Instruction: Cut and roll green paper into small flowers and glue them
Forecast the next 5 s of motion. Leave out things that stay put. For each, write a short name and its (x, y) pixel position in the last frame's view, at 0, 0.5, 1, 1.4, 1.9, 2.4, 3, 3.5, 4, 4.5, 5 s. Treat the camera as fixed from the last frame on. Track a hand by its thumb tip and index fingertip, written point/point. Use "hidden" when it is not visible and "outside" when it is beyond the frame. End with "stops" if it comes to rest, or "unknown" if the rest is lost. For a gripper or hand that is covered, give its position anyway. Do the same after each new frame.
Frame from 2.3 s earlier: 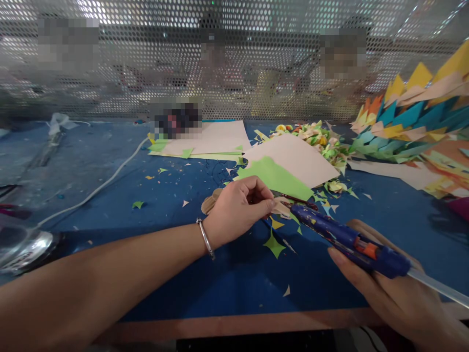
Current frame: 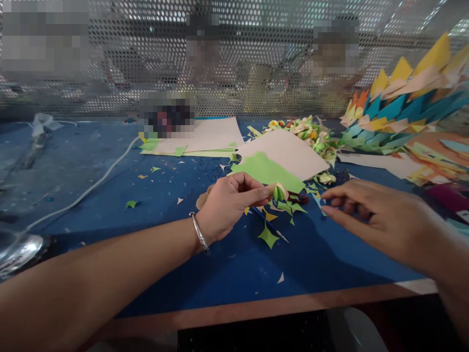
blue hot glue gun: (364, 195) (365, 199) (366, 206) stops
small rolled paper flower: (279, 193) (279, 190) (278, 200) (280, 197) (238, 160) stops
small dark scissors: (297, 198) (297, 198) (297, 198) (297, 198) (297, 198) (297, 198) (267, 191) (268, 190) (273, 193) stops
left hand: (279, 191)/(261, 192) (275, 187)/(270, 193) (283, 194)/(272, 201) (287, 196)/(267, 201) (234, 159)/(231, 164) (232, 179)/(235, 173) (226, 175)/(230, 166) (239, 181)/(231, 178) stops
right hand: (325, 206)/(323, 198) (288, 197)/(292, 207) (283, 201)/(283, 211) (278, 203)/(282, 212) (263, 227)/(268, 230) (267, 221)/(265, 219) (269, 211)/(268, 209) (272, 204)/(274, 205) (274, 205)/(283, 206) (276, 205)/(279, 206) (283, 198)/(284, 199)

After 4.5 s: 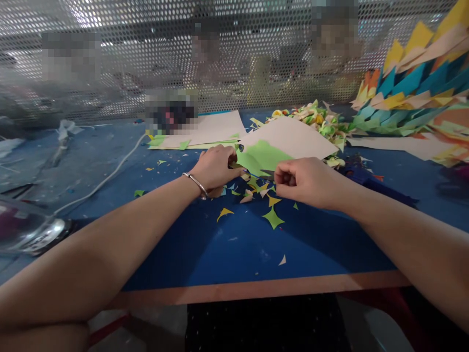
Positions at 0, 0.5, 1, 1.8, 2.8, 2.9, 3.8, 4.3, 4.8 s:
small dark scissors: (270, 173) (273, 174) (277, 173) (278, 157) (274, 153) (274, 154) (268, 161) stops
green paper sheet with scalloped edge: (265, 157) (265, 158) (268, 157) (270, 156) (278, 155) stops
pale yellow-green paper piece: hidden (245, 176) (238, 166) (252, 162) (248, 159) stops
left hand: (243, 172)/(234, 167) (241, 172)/(233, 167) (247, 175)/(234, 174) (262, 167)/(263, 167) (259, 164)/(258, 164) (257, 160)/(255, 160) (260, 164)/(253, 159) (260, 163)/(254, 159) (262, 160)/(261, 160)
right hand: (277, 189)/(281, 191) (286, 183)/(288, 185) (285, 182)/(290, 184) (285, 168)/(285, 166) (277, 149)/(280, 168) (277, 150)/(281, 169) (269, 165)/(279, 175) (271, 164)/(282, 177) (273, 161)/(286, 178)

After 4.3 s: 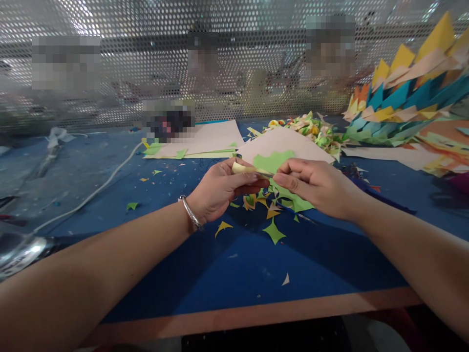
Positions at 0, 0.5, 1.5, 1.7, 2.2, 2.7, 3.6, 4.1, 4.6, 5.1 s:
pale yellow-green paper piece: (247, 170) (248, 170) (257, 176) (257, 177) (260, 179) (265, 182) (269, 184) (273, 186) (275, 190) (276, 193)
left hand: (260, 175)/(253, 171) (262, 172)/(261, 172) (260, 177)/(261, 175) (260, 177)/(260, 175) (266, 181)/(267, 181) (264, 180)/(266, 183) (263, 180)/(261, 184) (266, 181)/(263, 187) (264, 183)/(264, 189) (264, 185)/(265, 191)

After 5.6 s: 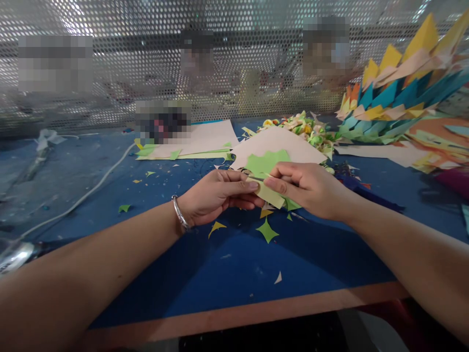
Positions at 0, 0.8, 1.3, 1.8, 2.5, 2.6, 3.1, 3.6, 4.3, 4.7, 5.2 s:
small dark scissors: (261, 179) (264, 169) (262, 171) (267, 187) hidden hidden hidden hidden hidden hidden hidden
pale yellow-green paper piece: (269, 195) (220, 197) (220, 197) (220, 197) hidden hidden hidden hidden hidden hidden hidden
thin pale green paper strip: hidden (237, 179) (241, 180) (245, 173) (260, 171) (260, 171) (260, 184) (261, 189) stops
left hand: (260, 186)/(259, 192) (233, 182)/(238, 182) (240, 183)/(238, 188) (245, 167)/(240, 169) (261, 178)/(254, 175) (262, 179)/(253, 173) (262, 188)/(254, 170) (266, 194)/(258, 171) (272, 197)/(259, 172) (273, 196)/(259, 174) (277, 195)/(259, 175)
right hand: (261, 185)/(277, 194) (265, 176)/(279, 181) (264, 178)/(277, 182) (265, 194)/(278, 192) (266, 190)/(258, 195) (263, 193)/(257, 195) (262, 186)/(265, 188) (259, 188)/(264, 187) (257, 190)/(270, 176) (259, 189)/(269, 175) (263, 184)/(269, 175)

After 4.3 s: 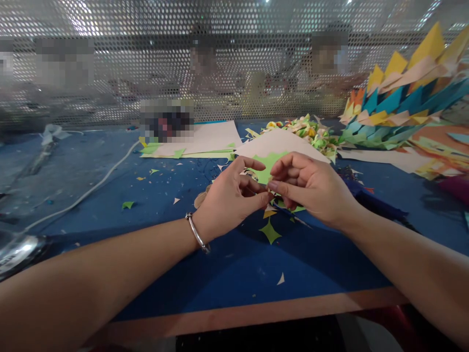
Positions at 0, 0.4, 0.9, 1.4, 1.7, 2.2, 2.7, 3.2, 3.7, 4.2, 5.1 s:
thin pale green paper strip: (267, 189) (269, 189) (269, 188) (269, 190) (256, 177) (250, 166) (243, 164) (258, 182) (257, 182) (259, 186) (259, 188)
thin blue rolling stick: hidden hidden hidden hidden hidden (273, 203) (267, 169) (262, 180) (268, 186) stops
left hand: (277, 198)/(264, 173) (278, 196)/(264, 175) (281, 196)/(263, 175) (273, 200)/(264, 176) (262, 181)/(253, 168) (259, 173)/(252, 169) (252, 171)/(247, 168) (263, 190)/(259, 181) (258, 178)/(253, 193) (265, 192)/(253, 203) (261, 190)/(259, 200)
right hand: (262, 190)/(274, 177) (264, 189)/(274, 176) (268, 185)/(274, 176) (265, 187)/(276, 174) (274, 182)/(282, 181) (283, 208)/(289, 212) (285, 189)/(289, 190) (284, 195)/(286, 195) (285, 198)/(286, 198) (285, 199)/(288, 200) (279, 198)/(284, 203)

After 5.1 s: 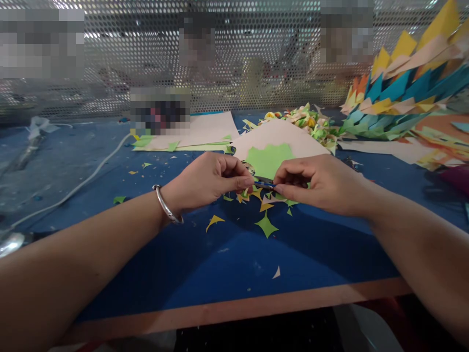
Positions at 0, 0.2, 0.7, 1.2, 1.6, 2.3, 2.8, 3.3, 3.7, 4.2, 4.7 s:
thin blue rolling stick: (265, 182) (265, 183) (265, 182) (263, 183) (263, 183) (262, 182) (263, 182) (264, 180) (262, 177) (261, 175) (255, 175)
left hand: (257, 182)/(255, 193) (258, 185)/(255, 189) (257, 185)/(257, 168) (256, 176)/(254, 161) (253, 178)/(253, 166) (253, 183)/(247, 171) (255, 184)/(246, 171) (254, 181)/(250, 162) (254, 180)/(250, 159) (253, 178)/(249, 157) (257, 183)/(256, 162)
right hand: (276, 191)/(281, 196) (274, 190)/(280, 196) (275, 186)/(285, 194) (274, 189)/(284, 195) (273, 190)/(281, 195) (270, 188)/(278, 192) (271, 188)/(280, 192) (273, 184)/(281, 188) (272, 184)/(279, 190) stops

